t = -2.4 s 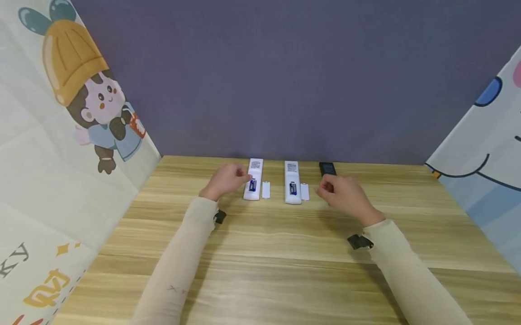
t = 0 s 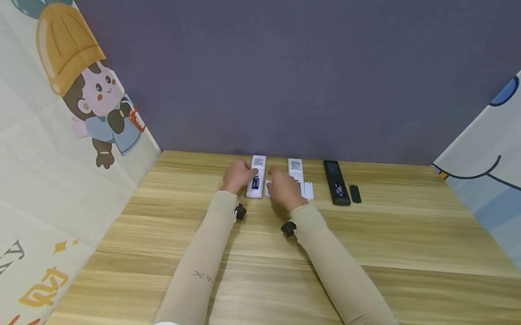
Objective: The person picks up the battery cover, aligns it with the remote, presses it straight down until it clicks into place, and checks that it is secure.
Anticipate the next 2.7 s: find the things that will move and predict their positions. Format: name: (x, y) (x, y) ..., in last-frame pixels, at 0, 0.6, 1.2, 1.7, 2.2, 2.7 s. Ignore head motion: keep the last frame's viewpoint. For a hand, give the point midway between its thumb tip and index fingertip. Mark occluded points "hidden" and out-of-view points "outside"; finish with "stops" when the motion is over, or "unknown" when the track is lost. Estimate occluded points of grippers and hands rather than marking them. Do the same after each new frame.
white remote control: (256, 177) (258, 173) (257, 178) (257, 177) (268, 163) (269, 162)
white battery cover: (268, 189) (268, 189) (268, 189) (268, 189) (268, 189) (272, 173)
left hand: (256, 171) (258, 169) (259, 176) (259, 174) (269, 160) (272, 164)
right hand: (270, 178) (271, 182) (270, 189) (270, 187) (280, 168) (280, 169)

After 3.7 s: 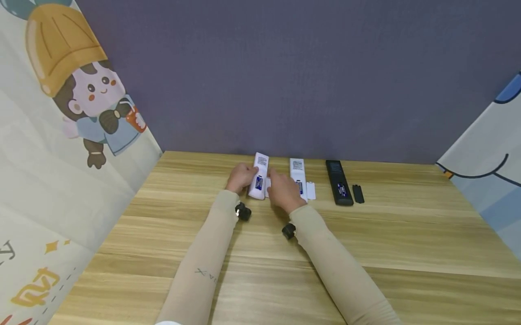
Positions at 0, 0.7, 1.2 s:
right hand: (270, 182) (275, 168) (265, 173)

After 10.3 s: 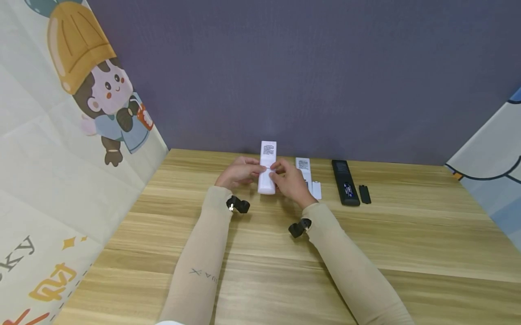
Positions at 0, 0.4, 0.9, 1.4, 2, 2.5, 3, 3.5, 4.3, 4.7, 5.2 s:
left hand: (268, 168) (267, 168) (267, 169) (267, 169) (266, 171) (266, 172) (266, 175) (264, 174) (263, 177) stops
right hand: (272, 172) (272, 172) (272, 173) (270, 175) (269, 178) (270, 179) (267, 182) stops

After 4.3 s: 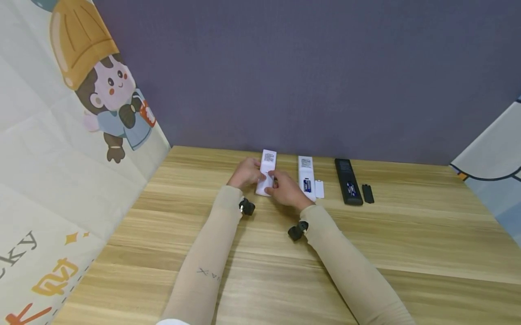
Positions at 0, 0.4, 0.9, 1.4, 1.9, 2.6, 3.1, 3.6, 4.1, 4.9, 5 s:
white remote control: (266, 173) (267, 173) (267, 174) (268, 175) (269, 175) (271, 175) (274, 176) (283, 178) stops
left hand: (265, 175) (264, 175) (264, 176) (263, 176) (263, 173) (263, 174) (271, 165) (289, 159) (296, 161) (304, 172) (305, 174)
right hand: (269, 180) (268, 181) (268, 181) (269, 181) (268, 181) (269, 185) (281, 188) (299, 174) (316, 172) (320, 175) (321, 176)

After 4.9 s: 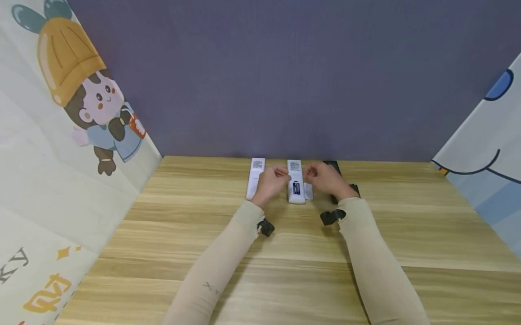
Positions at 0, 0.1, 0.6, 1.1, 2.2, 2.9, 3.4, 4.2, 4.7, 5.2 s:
left hand: (292, 175) (292, 177) (294, 182) (295, 180) (299, 181) (301, 180) (302, 179) (296, 176) (299, 171) (300, 169)

